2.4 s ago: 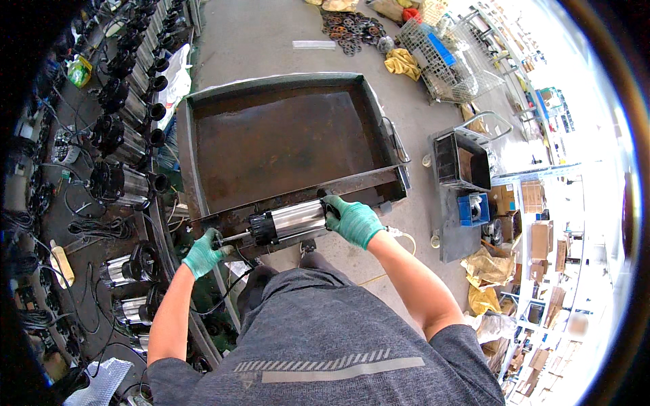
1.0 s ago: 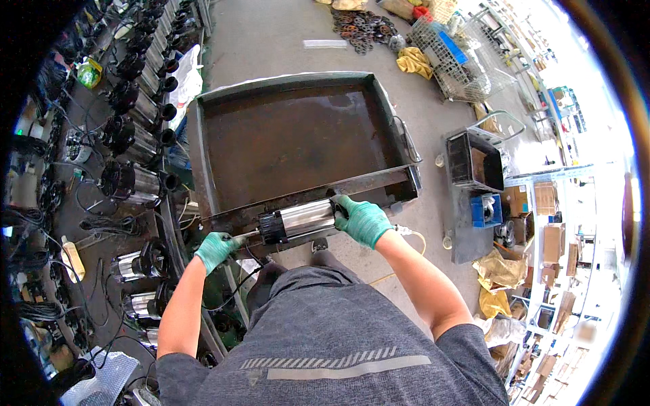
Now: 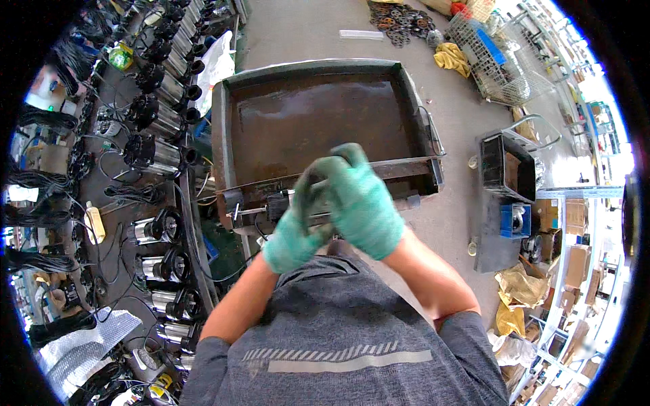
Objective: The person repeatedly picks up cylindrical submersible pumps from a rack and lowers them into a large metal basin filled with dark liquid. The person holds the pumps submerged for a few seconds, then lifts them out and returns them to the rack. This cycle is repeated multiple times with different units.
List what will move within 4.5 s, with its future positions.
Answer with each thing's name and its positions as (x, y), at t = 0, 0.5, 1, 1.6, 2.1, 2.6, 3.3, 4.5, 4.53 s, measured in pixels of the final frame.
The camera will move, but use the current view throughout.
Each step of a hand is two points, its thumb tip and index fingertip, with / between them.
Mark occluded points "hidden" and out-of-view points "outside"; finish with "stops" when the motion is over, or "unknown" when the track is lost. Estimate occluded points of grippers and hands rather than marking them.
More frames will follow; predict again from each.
steel submersible pump with black ends: (289, 205) (289, 205) (293, 198) (290, 194) (291, 191) (296, 195) (340, 197) (316, 200) (315, 200)
air chuck with yellow hose: (293, 223) (214, 221) (221, 248) (233, 237) (234, 235) (229, 231) (432, 206) (391, 220) (390, 219)
left hand: (337, 230)/(313, 171) (187, 206)/(207, 209) (199, 221)/(204, 225) (229, 208)/(234, 215) (232, 208)/(236, 215) (221, 206)/(227, 215) (331, 224)/(331, 176) (335, 218)/(332, 180) (335, 218)/(331, 180)
right hand: (332, 188)/(322, 170) (319, 180)/(320, 157) (334, 191)/(336, 184) (342, 189)/(340, 181) (342, 188)/(338, 179) (339, 193)/(336, 181) (426, 214)/(433, 185) (380, 192)/(377, 196) (379, 192)/(376, 196)

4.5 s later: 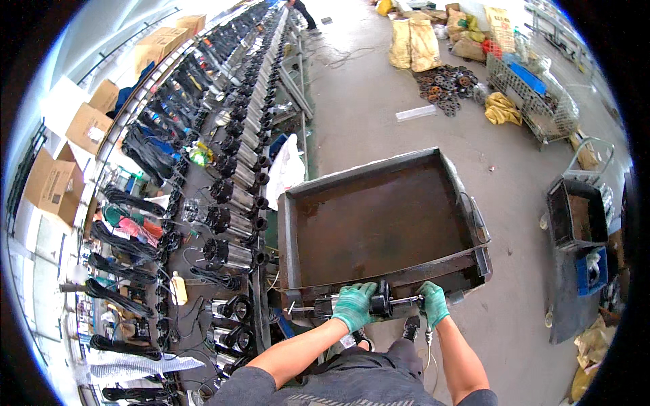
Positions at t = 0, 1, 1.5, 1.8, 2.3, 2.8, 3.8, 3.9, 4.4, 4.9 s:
steel submersible pump with black ends: (352, 303) (352, 303) (362, 300) (376, 295) (408, 244) (380, 239) (367, 241) stops
air chuck with yellow hose: (427, 317) (480, 267) stops
long metal test fitting with T-handle: (301, 309) (301, 309) (301, 309) (312, 302) (328, 248) (339, 249) (329, 248) stops
short metal valve fitting: (406, 299) (404, 236) stops
left hand: (376, 317)/(373, 283) (376, 318)/(372, 284) (373, 314)/(364, 283) (295, 306)/(284, 293) (296, 319)/(298, 313) (315, 268)/(311, 274) (315, 273)/(312, 278) (314, 270)/(312, 275) (313, 271)/(310, 276) (309, 271)/(305, 276)
right hand: (423, 289)/(419, 294) (470, 252)/(478, 250) (373, 302)/(375, 292) (404, 286)/(402, 283) (436, 228)/(430, 227) (396, 225)/(395, 210) (436, 235)/(434, 223) (457, 230)/(458, 222) (458, 225)/(466, 223) (452, 228)/(459, 234)

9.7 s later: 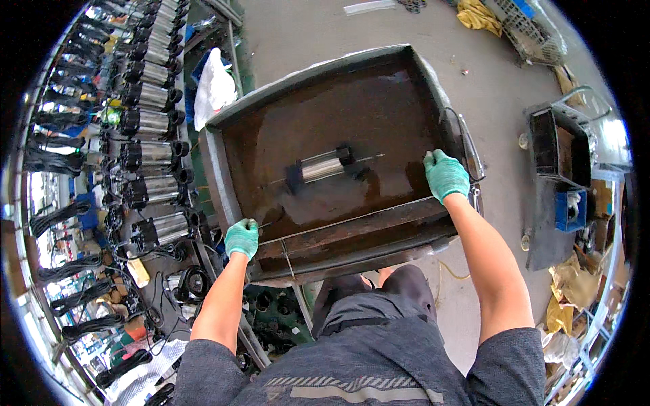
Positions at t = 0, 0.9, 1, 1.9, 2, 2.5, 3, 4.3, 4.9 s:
steel submersible pump with black ends: (320, 167) (320, 167) (325, 165) (328, 179) (326, 182) (326, 184) (309, 190) (313, 268) (316, 261)
long metal test fitting with T-handle: (274, 183) hidden hidden hidden hidden hidden (257, 186) (253, 291) (262, 274)
short metal valve fitting: (371, 157) (371, 157) (371, 157) (363, 185) (362, 186) (360, 192) (352, 203) (380, 244) (395, 261)
left hand: (252, 220)/(250, 224) (292, 183)/(286, 177) (318, 167)/(312, 164) (324, 179)/(318, 183) (322, 182)/(317, 185) (321, 185)/(314, 191) (300, 197)/(291, 208) (367, 278)/(352, 272) (259, 273)/(258, 259)
right hand: (430, 154)/(436, 161) (428, 153)/(433, 161) (428, 154)/(433, 161) (427, 152)/(430, 158) (427, 152)/(430, 158) (427, 152)/(430, 158) (424, 153)/(430, 158) (396, 245)/(388, 237) (334, 251)/(335, 238)

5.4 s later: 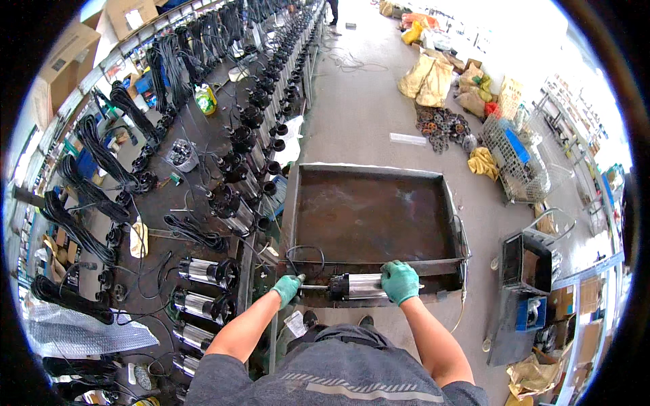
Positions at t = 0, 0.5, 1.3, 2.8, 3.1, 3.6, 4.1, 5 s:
long metal test fitting with T-handle: (313, 287) (315, 286) (311, 287) (280, 280) (270, 263) stops
left hand: (303, 276)/(300, 284) (305, 288)/(306, 283) (303, 274)/(303, 285) (270, 277)/(271, 279) (276, 262)/(276, 261) (325, 293)/(321, 276) (334, 299)/(324, 277) (366, 301)/(358, 291)
right hand: (383, 273)/(384, 270) (386, 272)/(387, 270) (384, 272)/(386, 271) (390, 271)/(389, 269) (389, 272)/(389, 269) (399, 260)/(397, 257) (406, 278)/(409, 292) (413, 279)/(412, 289)

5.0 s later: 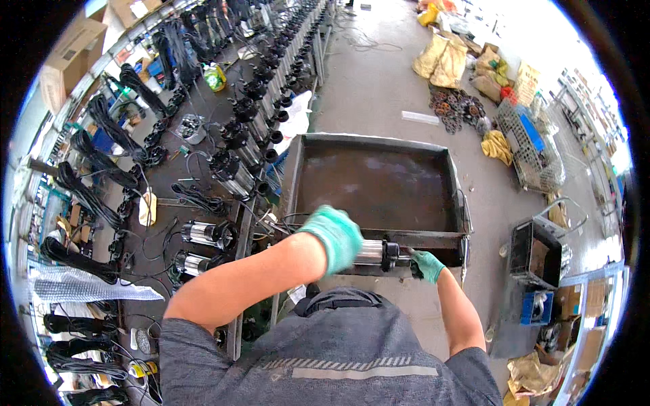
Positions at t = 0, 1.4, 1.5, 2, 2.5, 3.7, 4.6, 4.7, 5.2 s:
steel submersible pump with black ends: (368, 253) (346, 252) (370, 250) (358, 251) (357, 253) (407, 247) (408, 245) (408, 245) (350, 250)
short metal valve fitting: (405, 258) (391, 252) (416, 258) (404, 256) (408, 257) hidden hidden hidden hidden
left hand: (344, 261)/(336, 251) outside/(347, 398) outside/(339, 395) (259, 252)/(251, 252) (287, 237)/(286, 233) (373, 218)/(388, 228) (376, 226)/(391, 231) (374, 225)/(390, 231) (276, 225)/(280, 238)
right hand: (407, 249)/(406, 260) (391, 260)/(393, 260) (403, 245)/(401, 254) (410, 264)/(402, 257) (420, 246)/(413, 248) (421, 258)/(421, 253) (421, 258)/(421, 253) (421, 257)/(425, 250) (382, 246)/(392, 239)

